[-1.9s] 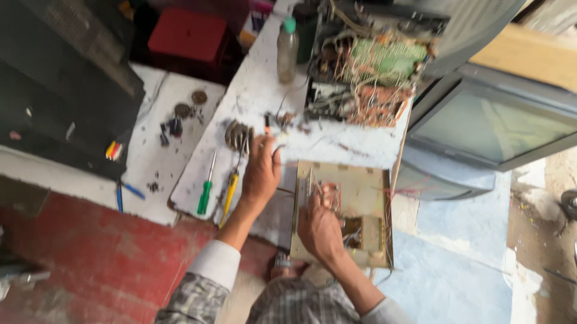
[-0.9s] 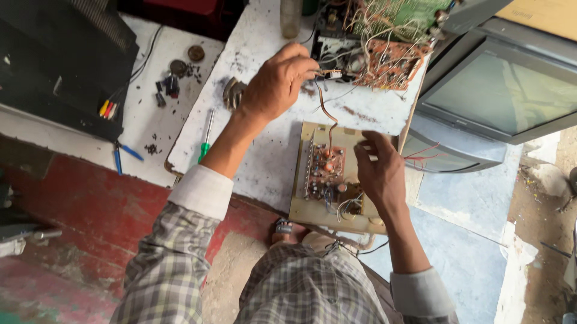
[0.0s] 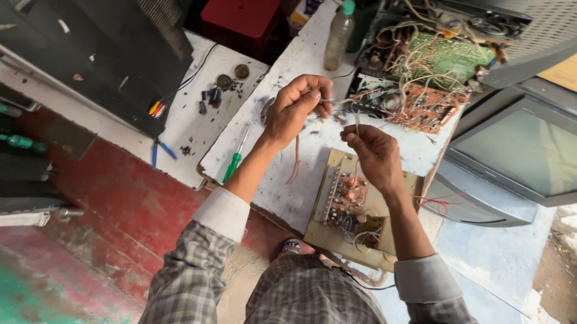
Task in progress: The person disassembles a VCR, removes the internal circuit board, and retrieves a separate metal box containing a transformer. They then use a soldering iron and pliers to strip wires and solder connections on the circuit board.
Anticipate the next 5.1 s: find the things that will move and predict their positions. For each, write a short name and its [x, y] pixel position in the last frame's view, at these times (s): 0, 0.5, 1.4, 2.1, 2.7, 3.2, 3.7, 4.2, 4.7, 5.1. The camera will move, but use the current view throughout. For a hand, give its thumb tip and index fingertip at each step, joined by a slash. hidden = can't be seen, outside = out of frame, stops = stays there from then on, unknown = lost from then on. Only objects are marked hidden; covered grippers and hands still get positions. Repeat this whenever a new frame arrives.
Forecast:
metal chassis with transformer and circuit board: [362, 209] [362, 209] [362, 209] [362, 209] [362, 209] [362, 209] [358, 215] [369, 194] [372, 181] [378, 170]
opened black VCR with exposed boards: [431, 67] [431, 67] [431, 67] [431, 67] [429, 59] [427, 64] [415, 70] stops
brown cable with small connector: [362, 94] [353, 95] [315, 142] [325, 117] stops
black power cord: [374, 287] [374, 287] [374, 287] [374, 287] [374, 287] [374, 287] [374, 287] [374, 287] [374, 287] [391, 264]
left hand: [316, 96]/[328, 89] [308, 95]/[319, 88] [284, 174]/[290, 166] [340, 108]/[346, 92] [375, 44]/[367, 43] [370, 36]/[368, 44] [366, 50]/[353, 42] [338, 184]/[328, 192] [340, 166]/[330, 175] [342, 156]/[332, 164]
right hand: [350, 136]/[346, 131] [338, 135]/[336, 128] [426, 173]/[428, 167] [461, 127]/[474, 114] [460, 92]/[474, 84] [414, 239]/[419, 237] [407, 260]/[404, 254] [413, 250]/[416, 246] [408, 230]/[408, 226] [386, 271]/[403, 261]

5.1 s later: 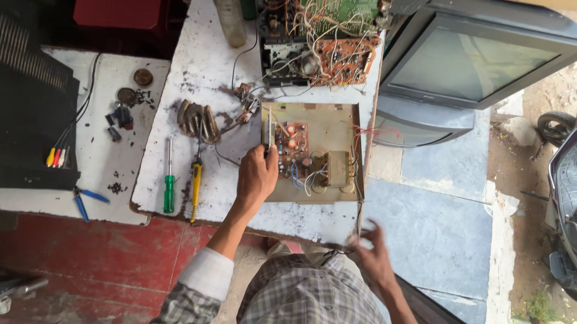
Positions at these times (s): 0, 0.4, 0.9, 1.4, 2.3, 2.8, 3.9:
metal chassis with transformer and circuit board: [311, 153] [315, 147] [307, 164] stops
blue-handled cutting pliers: [85, 198] [85, 198] [85, 198] [85, 198] [85, 198] [63, 222] [360, 173]
black power cord: [357, 229] [381, 214] [355, 219] stops
left hand: [276, 145]/[269, 156] [273, 172]/[272, 174] [252, 183]/[250, 174] [235, 204]/[233, 195] [93, 217]/[82, 215] [97, 215]/[88, 212] [334, 198]/[345, 164]
right hand: [357, 235]/[370, 219] [402, 232]/[399, 227] [357, 147]/[357, 137] [306, 117]/[310, 116] [374, 124]/[375, 118] [342, 124]/[340, 115] [355, 177]/[347, 163]

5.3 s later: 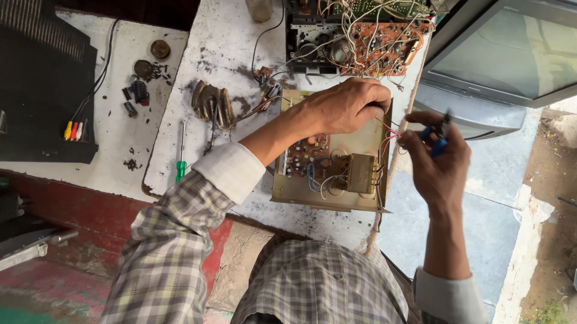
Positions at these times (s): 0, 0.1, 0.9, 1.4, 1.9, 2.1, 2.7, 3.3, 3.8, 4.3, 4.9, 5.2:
blue-handled cutting pliers: [438, 135] [430, 125] [408, 122] [452, 131] [413, 129] [409, 117] [406, 117] [397, 117] [423, 124] [421, 159] [237, 213] [233, 201]
left hand: [381, 113]/[377, 111] [380, 114]/[378, 112] [402, 91]/[405, 92] [395, 88]/[396, 83] [398, 87]/[401, 84] [403, 91]/[407, 89] [402, 96]/[403, 96] [397, 95]/[393, 98] [377, 82]/[375, 84] [383, 94]/[383, 92] [234, 227]/[232, 207] [194, 210]/[196, 204]
right hand: [407, 133]/[413, 117] [401, 124]/[406, 112] [404, 119]/[394, 111] [472, 121]/[443, 109] [400, 128]/[402, 117] [394, 110]/[399, 118] [393, 109]/[390, 114] [387, 113]/[379, 121] [420, 108]/[412, 113] [404, 157]/[402, 147] [236, 236]/[237, 198] [225, 223]/[232, 198]

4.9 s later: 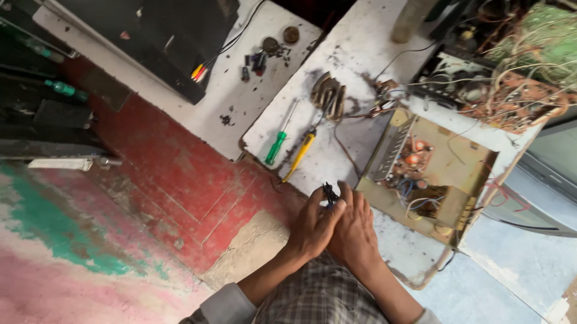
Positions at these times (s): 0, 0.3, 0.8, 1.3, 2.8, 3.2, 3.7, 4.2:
blue-handled cutting pliers: [330, 196] [315, 187] stops
small round flux tin: [290, 35] [290, 35] [290, 35] hidden [454, 224] [481, 217] [480, 207] [482, 204]
left hand: [343, 203]/[335, 188] [293, 177]/[292, 174] [280, 67]/[277, 56] [310, 46]/[302, 36] [505, 246]/[486, 203] [460, 175]/[479, 166] [500, 196]/[500, 194] [498, 194]/[499, 191]
right hand: [326, 214]/[342, 183] [307, 202]/[323, 183] [367, 247]/[370, 240] [555, 289]/[541, 286] [468, 241]/[498, 227] [488, 231]/[520, 212] [486, 218]/[511, 200] [486, 216]/[513, 197]

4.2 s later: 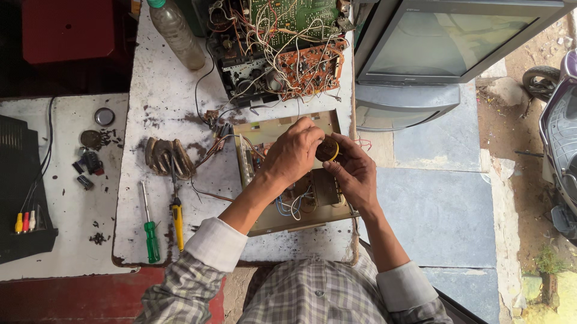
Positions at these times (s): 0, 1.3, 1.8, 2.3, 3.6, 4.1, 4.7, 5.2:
yellow soldering iron: [178, 218] [178, 218] [178, 218] [178, 218] [178, 218] [165, 217] outside outside
small round flux tin: [326, 149] [314, 248] [297, 245] [282, 250] stops
left hand: [321, 141]/[321, 138] [281, 195]/[277, 177] [265, 236]/[257, 224] [255, 232]/[243, 220] [149, 243]/[129, 240] [135, 245]/[127, 245] [136, 224]/[123, 216] [214, 259]/[216, 252]
right hand: [325, 164]/[333, 135] [316, 267]/[321, 236] [299, 268]/[306, 238] [317, 270]/[322, 254] [200, 294]/[198, 285] [164, 259]/[148, 244] outside outside

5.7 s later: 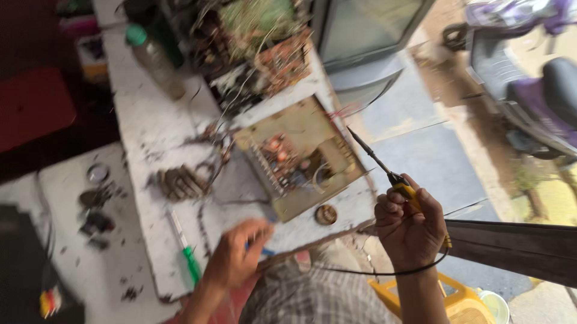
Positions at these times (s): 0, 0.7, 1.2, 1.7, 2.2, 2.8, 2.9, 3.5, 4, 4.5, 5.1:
yellow soldering iron: [403, 187] [332, 213] [340, 203] [358, 190] [336, 194] [355, 189] [368, 200] [371, 219] [308, 206] [299, 190] [292, 187]
small round flux tin: [325, 215] [325, 215] [325, 215] [325, 215] [314, 215] [312, 211] [312, 211] [312, 211] hidden hidden hidden
left hand: [267, 232]/[266, 228] [279, 146]/[279, 145] [279, 148]/[285, 148] [279, 152]/[287, 152] [273, 150]/[282, 148] [281, 152]/[283, 151] [278, 148]/[285, 150] [277, 153]/[277, 156] [283, 151]/[276, 154] [281, 148]/[279, 148] [274, 148]/[275, 152]
right hand: [426, 194]/[406, 180] [325, 209]/[329, 204] [338, 203]/[344, 197] [354, 192]/[362, 185] [314, 206]/[325, 197] [319, 202]/[342, 191] [337, 211]/[354, 204] [370, 241]/[374, 211] [302, 203]/[303, 194] [287, 172]/[294, 185] [281, 168]/[288, 179]

